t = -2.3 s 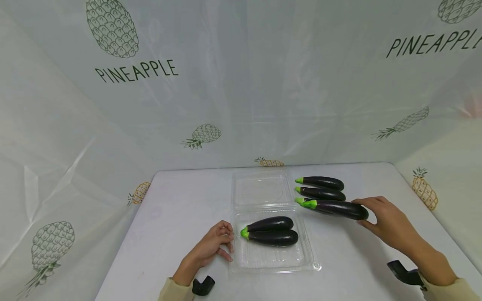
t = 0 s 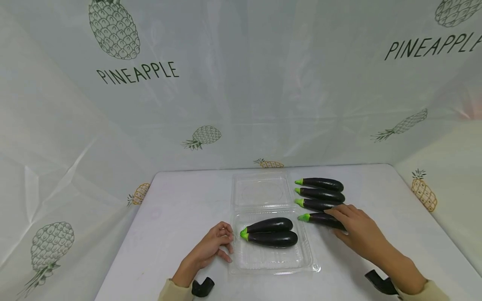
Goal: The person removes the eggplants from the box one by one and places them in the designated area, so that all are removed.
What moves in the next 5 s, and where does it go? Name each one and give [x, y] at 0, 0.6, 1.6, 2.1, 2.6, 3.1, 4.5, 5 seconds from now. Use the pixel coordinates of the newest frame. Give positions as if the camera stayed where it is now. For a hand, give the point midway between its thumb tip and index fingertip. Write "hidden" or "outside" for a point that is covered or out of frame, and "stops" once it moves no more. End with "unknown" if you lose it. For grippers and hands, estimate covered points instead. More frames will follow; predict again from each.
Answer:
dark eggplant with green stem: [270, 238] [270, 238] [270, 239] [270, 239] [270, 243] [271, 241] [330, 217] [341, 223]
right hand: [333, 226] [301, 234] [290, 245] [290, 247] [289, 249] [293, 242] [353, 224] [364, 234]

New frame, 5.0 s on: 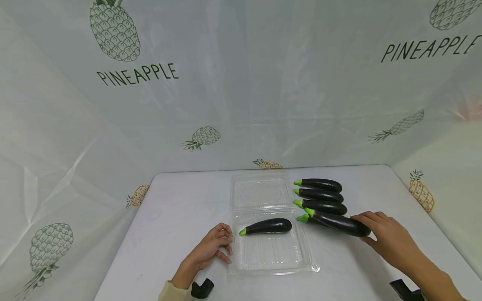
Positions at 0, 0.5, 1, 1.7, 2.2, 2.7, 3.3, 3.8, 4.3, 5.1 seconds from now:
dark eggplant with green stem: [339, 222] [340, 235] [339, 236] [334, 234] [331, 234] [327, 234] stops
dark eggplant with green stem: [267, 226] [267, 226] [267, 226] [267, 226] [267, 226] [267, 226] [267, 226] [267, 226] [267, 226] [269, 237]
right hand: [362, 234] [363, 245] [361, 247] [354, 245] [350, 243] [323, 231] [291, 228] [283, 231] [283, 232] [285, 238]

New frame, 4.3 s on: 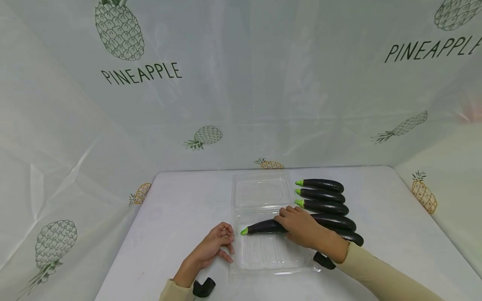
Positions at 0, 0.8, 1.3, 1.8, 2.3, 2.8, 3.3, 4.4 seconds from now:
dark eggplant with green stem: [269, 226] [270, 236] [272, 232] [282, 225] [296, 221] [312, 219] [330, 223] [349, 240]
right hand: [284, 232] [286, 238] [290, 229] [301, 223] [315, 220] [333, 223] [352, 229] [371, 250]

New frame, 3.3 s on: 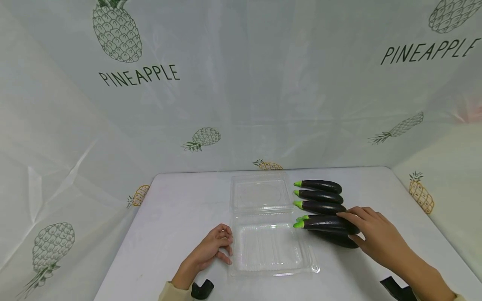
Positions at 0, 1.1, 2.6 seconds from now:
dark eggplant with green stem: [328, 224] [347, 240] hidden
right hand: [350, 230] [369, 250] unknown

